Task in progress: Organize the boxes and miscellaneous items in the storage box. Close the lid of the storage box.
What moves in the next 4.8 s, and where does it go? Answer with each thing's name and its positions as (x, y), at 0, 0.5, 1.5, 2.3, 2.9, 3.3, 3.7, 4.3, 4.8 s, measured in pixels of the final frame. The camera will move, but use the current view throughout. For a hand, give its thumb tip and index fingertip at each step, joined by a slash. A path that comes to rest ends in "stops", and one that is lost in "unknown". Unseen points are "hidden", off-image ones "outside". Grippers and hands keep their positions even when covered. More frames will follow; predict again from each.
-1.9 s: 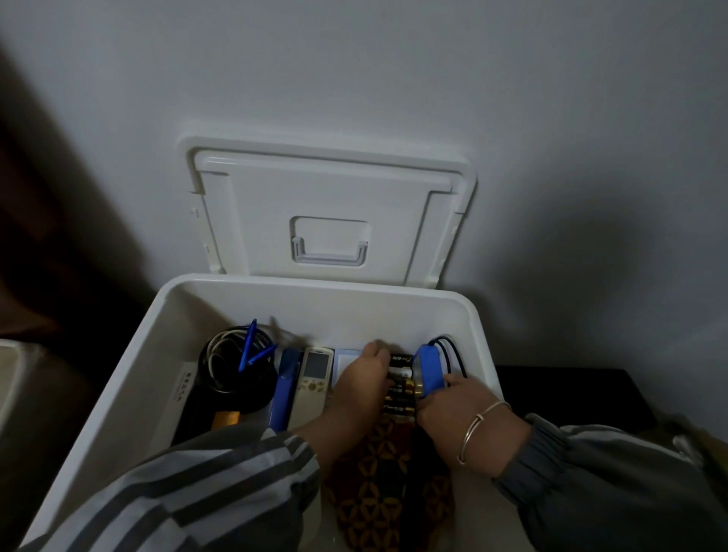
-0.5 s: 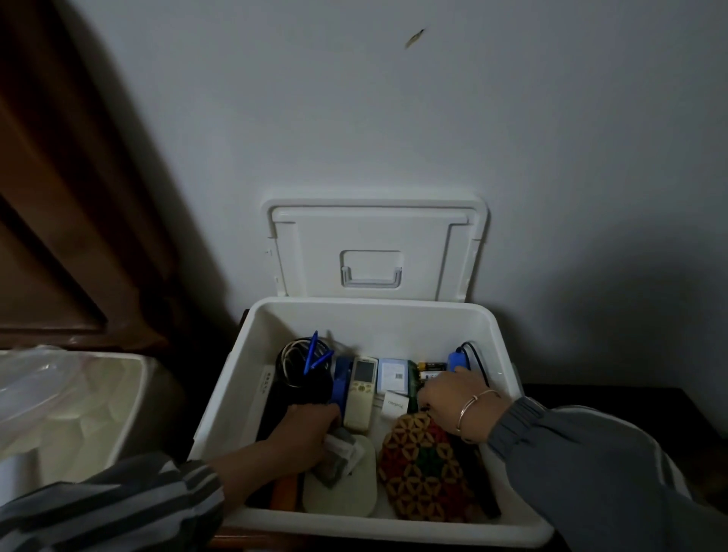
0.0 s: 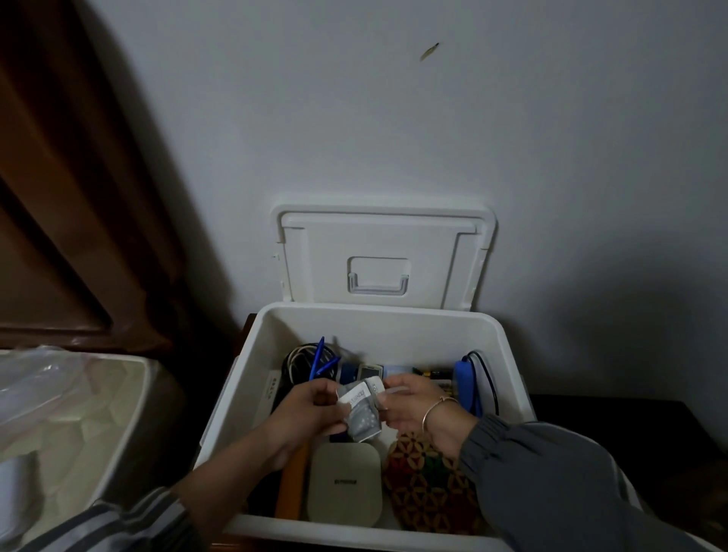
small clear plastic packet: (362, 411) (365, 437) (330, 421) stops
long black stick: (474, 477) (474, 477) (474, 477) (474, 477) (474, 477) (473, 476) (440, 446) (400, 533) hidden
left hand: (349, 411)/(349, 400) (369, 410)/(365, 407) (243, 384)/(233, 361) (330, 377)/(331, 355) (434, 429)/(440, 413) (449, 423)/(457, 405) (398, 436)/(399, 424) (354, 509)/(347, 513) (295, 293)/(301, 284)
right hand: (374, 396)/(376, 387) (376, 412)/(370, 410) (340, 411)/(343, 423) (431, 369)/(429, 349) (496, 367)/(508, 326) (496, 365)/(507, 324) (496, 365)/(507, 323) (497, 365)/(507, 323) (482, 302)/(493, 288)

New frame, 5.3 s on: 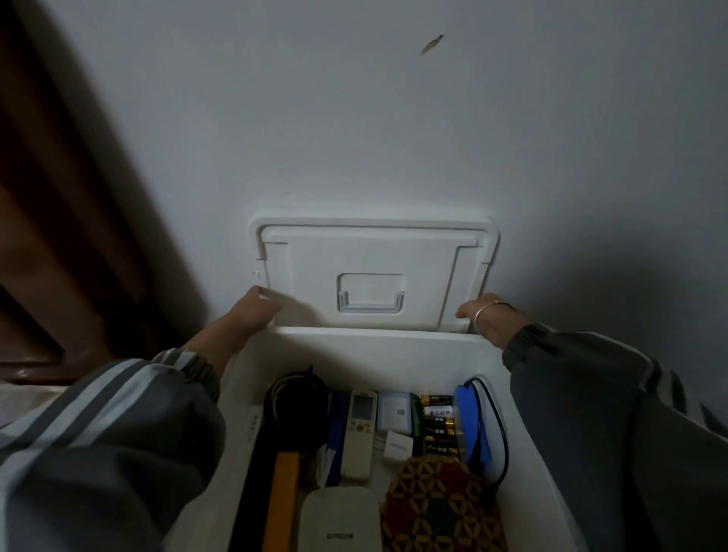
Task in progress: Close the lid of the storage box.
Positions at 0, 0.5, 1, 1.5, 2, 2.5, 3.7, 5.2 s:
white storage box lid: (372, 281) (379, 253) (423, 155) (378, 434) (381, 458) (374, 450) (375, 448) (360, 358)
left hand: (280, 305)/(281, 305) (270, 275)/(267, 247) (167, 195)/(78, 98) (161, 448)/(175, 451) (204, 460)/(199, 425) (207, 446)/(213, 426) (239, 420)/(196, 421) (204, 336)/(213, 349)
right hand: (459, 316)/(475, 309) (481, 296)/(485, 270) (652, 239)/(675, 172) (567, 462)/(554, 410) (528, 484)/(538, 432) (497, 442)/(532, 394) (499, 439)/(539, 438) (501, 346)/(499, 369)

